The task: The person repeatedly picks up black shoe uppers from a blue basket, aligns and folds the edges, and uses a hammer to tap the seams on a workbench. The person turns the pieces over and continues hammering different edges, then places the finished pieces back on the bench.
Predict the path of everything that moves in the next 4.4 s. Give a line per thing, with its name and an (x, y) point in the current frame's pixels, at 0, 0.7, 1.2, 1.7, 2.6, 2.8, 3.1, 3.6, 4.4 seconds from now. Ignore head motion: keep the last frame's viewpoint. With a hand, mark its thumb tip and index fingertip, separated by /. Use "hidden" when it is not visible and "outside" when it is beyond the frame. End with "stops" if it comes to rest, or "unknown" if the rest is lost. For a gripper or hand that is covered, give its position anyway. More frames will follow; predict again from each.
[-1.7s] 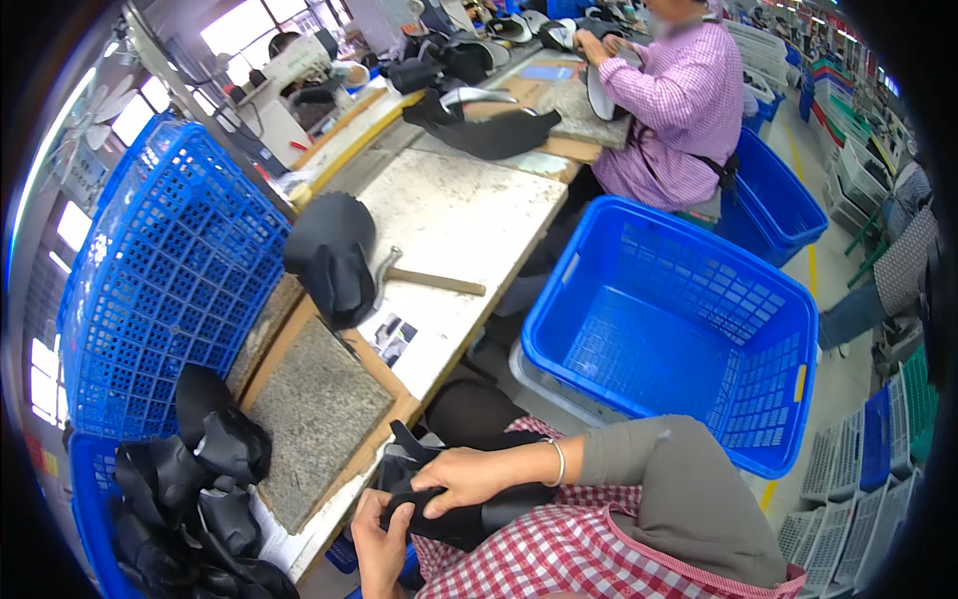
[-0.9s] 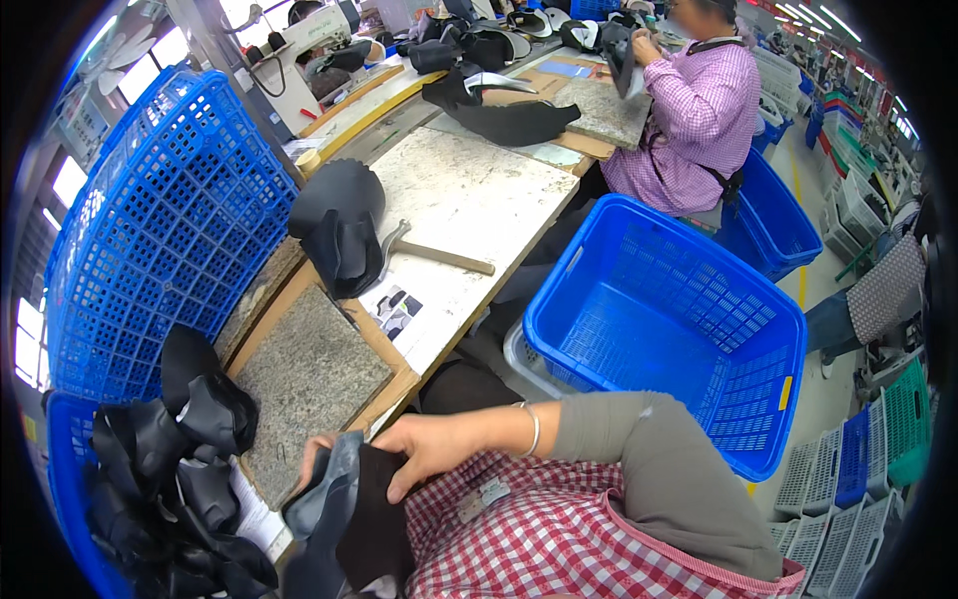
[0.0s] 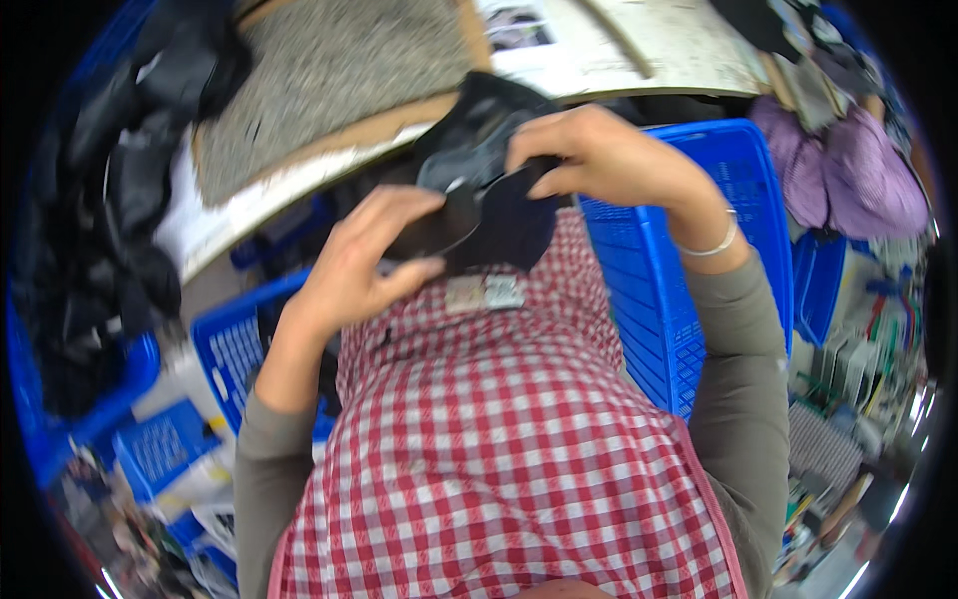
black leather shoe upper: (479, 187) (387, 235) (403, 209) (418, 208) (380, 225) (401, 222) (424, 204) (434, 231) (443, 246)
left hand: (427, 267)/(434, 207) (323, 186)/(309, 179) (428, 235)/(418, 200) (444, 245)/(446, 206) (406, 288)/(402, 275) (454, 260)/(445, 251) (397, 189)/(389, 134) (420, 258)/(438, 232) (436, 214)/(443, 206)
right hand: (542, 196)/(521, 166) (465, 227)/(447, 196) (513, 239)/(494, 209) (519, 245)/(506, 211) (499, 268)/(484, 241) (502, 253)/(485, 226) (481, 229)/(470, 212) (468, 214)/(455, 208) (470, 229)/(463, 217)

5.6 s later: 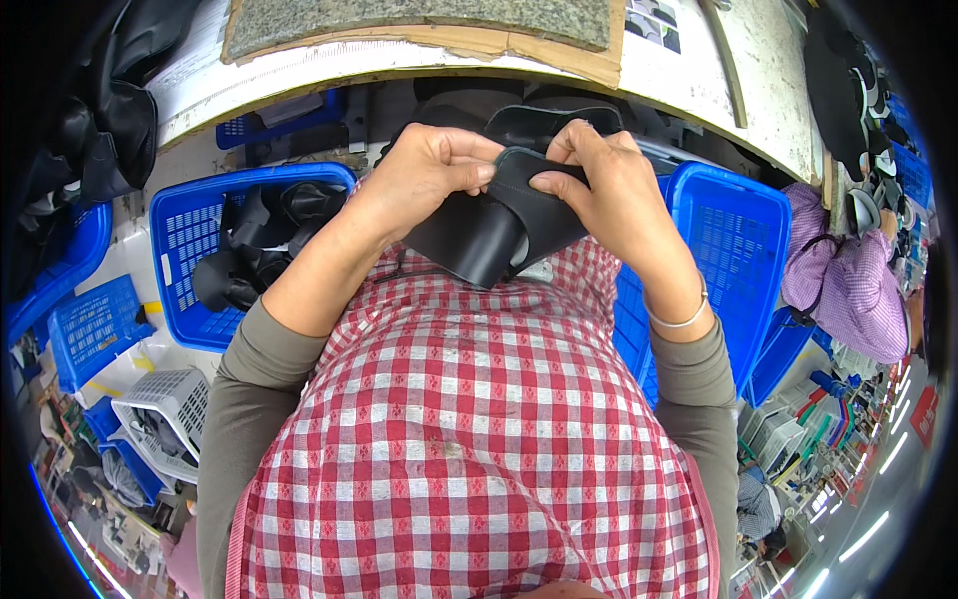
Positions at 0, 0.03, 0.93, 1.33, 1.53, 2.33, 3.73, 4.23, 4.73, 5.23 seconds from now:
black leather shoe upper: (498, 213) (498, 213) (488, 205) (496, 208) (494, 208) (504, 207) outside outside outside outside
wooden-handled claw hammer: (724, 49) (724, 49) (724, 49) (724, 49) (724, 49) (724, 49) (717, 35) (799, 98) outside outside
left hand: (495, 171)/(507, 160) (494, 172)/(507, 160) (473, 200)/(485, 179) (508, 203)/(511, 190) (507, 200)/(515, 177) (520, 183)/(532, 151) outside outside outside outside
right hand: (537, 181)/(561, 162) (536, 180)/(560, 161) (548, 182)/(560, 148) (543, 188)/(562, 151) (541, 192)/(566, 161) (559, 166)/(580, 174) (718, 56)/(722, 34) (789, 101)/(775, 111) outside outside

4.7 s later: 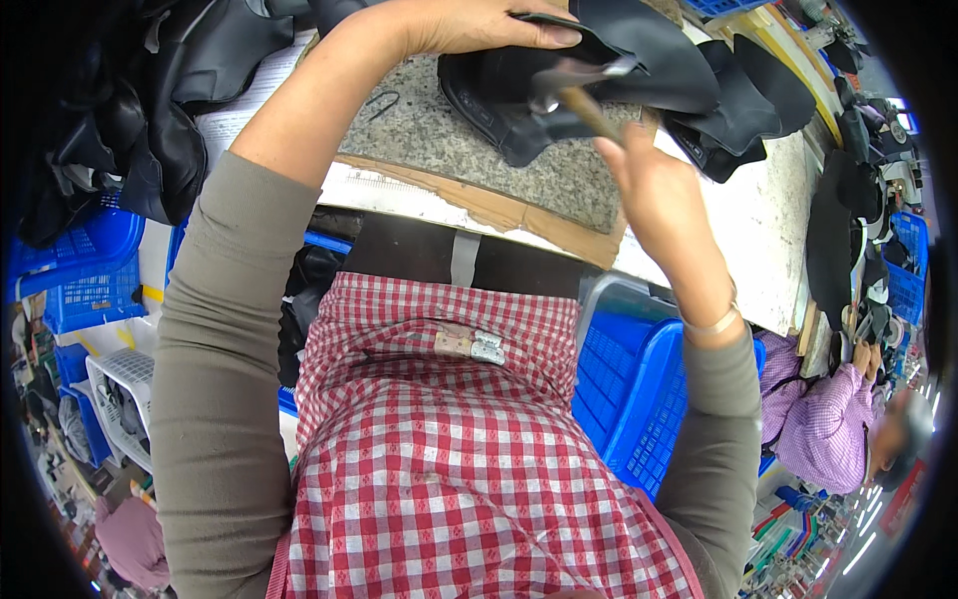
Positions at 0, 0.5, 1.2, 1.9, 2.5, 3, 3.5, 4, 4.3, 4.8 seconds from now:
black leather shoe upper: (566, 67) (573, 66) (587, 73) (481, 60) (402, 312) (420, 359) (415, 363) (406, 355) stops
wooden-handled claw hammer: (593, 115) (583, 135) (592, 181) (643, 201) stops
left hand: (569, 50)/(572, 30) (564, 55)/(570, 36) (466, 86)/(539, 53) (442, 85)/(403, 20) (391, 321)/(402, 240) (448, 313)/(462, 291) (448, 297)/(447, 299) (426, 300)/(418, 303) (432, 305)/(431, 306) (420, 307)/(444, 304)
right hand: (598, 142)/(627, 143) (593, 148)/(618, 147) (577, 189)/(600, 171) (531, 184)/(562, 104) (545, 310)/(542, 245) (462, 326)/(480, 287) (448, 340)/(464, 308) (440, 342)/(451, 318) (444, 350)/(455, 330) (449, 340)/(469, 321)

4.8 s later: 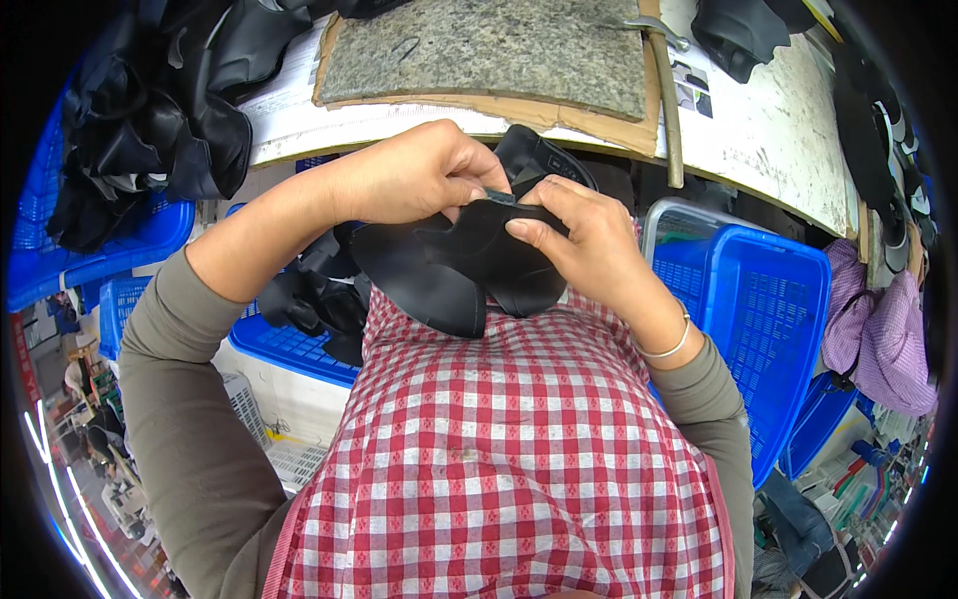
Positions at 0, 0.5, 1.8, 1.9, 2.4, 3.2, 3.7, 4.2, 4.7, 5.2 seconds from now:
black leather shoe upper: (472, 252) (485, 248) outside outside (604, 5) (583, 1) outside outside (552, 31) (550, 24)
wooden-handled claw hammer: (666, 87) (666, 87) (666, 87) (666, 87) (694, 79) (607, 37) (636, 66) (714, 30) (640, 90) (651, 51)
left hand: (477, 201)/(500, 200) (502, 199)/(498, 188) (555, 9)/outside (538, 52)/outside (505, 20)/outside outside (521, 2)/outside unknown
right hand: (511, 230)/(528, 211) (520, 210)/(533, 194) (543, 86)/(568, 59) (519, 114)/(523, 84) (707, 123)/(711, 87) (628, 72)/(657, 82) (647, 105)/(667, 109) (709, 91)/(710, 90) (643, 126)/(661, 128) (659, 94)/(681, 100)

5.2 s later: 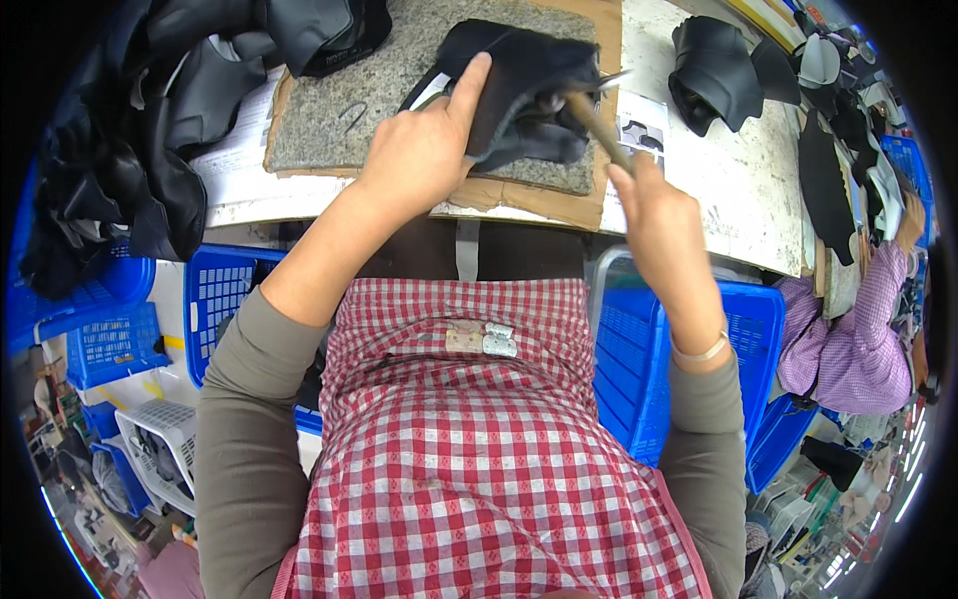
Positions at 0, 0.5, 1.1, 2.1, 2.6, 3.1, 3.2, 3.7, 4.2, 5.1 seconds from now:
black leather shoe upper: (501, 93) (504, 89) (280, 338) hidden hidden hidden hidden hidden hidden hidden
black leather shoe upper: (724, 72) (724, 72) (724, 72) (497, 293) (496, 324) (486, 328) (487, 326) (482, 329) (495, 328) (504, 332)
wooden-handled claw hammer: (600, 130) (565, 172) (719, 193) (705, 203) stops
left hand: (473, 141)/(483, 54) (458, 132)/(458, 52) (289, 375)/(276, 338) (466, 290)/(457, 265) (551, 289)/(546, 286) (532, 272)/(526, 280) (526, 268)/(522, 278) (525, 278)/(514, 285) (528, 293)/(550, 289) (536, 313)/(531, 303)
right hand: (607, 167)/(630, 171) (573, 204)/(595, 207) (685, 159)/(704, 149) (488, 288)/(499, 256) (554, 323)/(566, 303) (527, 310)/(548, 286) (528, 307)/(549, 285) (535, 333)/(551, 314) (547, 319)/(567, 308) (559, 300)/(568, 300)

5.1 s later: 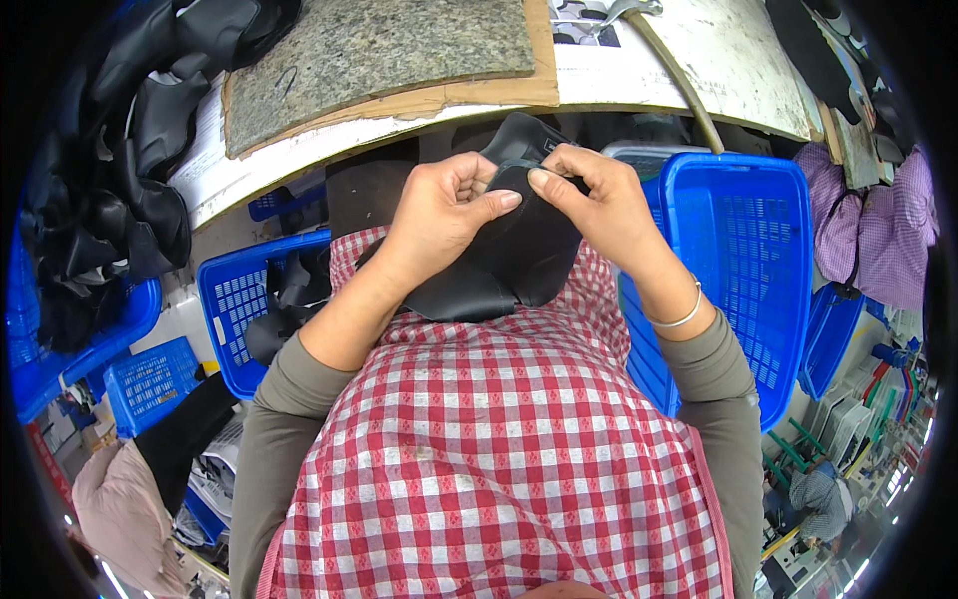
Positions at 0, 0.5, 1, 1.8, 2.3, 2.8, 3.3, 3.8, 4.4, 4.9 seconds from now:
black leather shoe upper: (494, 240) (491, 234) (479, 236) (474, 160) (433, 48) (409, 33) (405, 41) (418, 62) (427, 53) (418, 62)
left hand: (514, 205)/(506, 196) (518, 191)/(523, 175) (521, 160)/(520, 168) (441, 18)/outside (356, 17)/outside (368, 4)/outside (316, 7)/outside outside (415, 55)/(400, 36) (405, 76)/(384, 60)
right hand: (531, 182)/(545, 183) (543, 193)/(542, 177) (536, 194)/(539, 176) (639, 133)/(641, 98) (400, 11)/outside outside (399, 62)/(391, 41) (401, 37)/(415, 27) (458, 13)/(452, 24) (454, 69)/(448, 40)

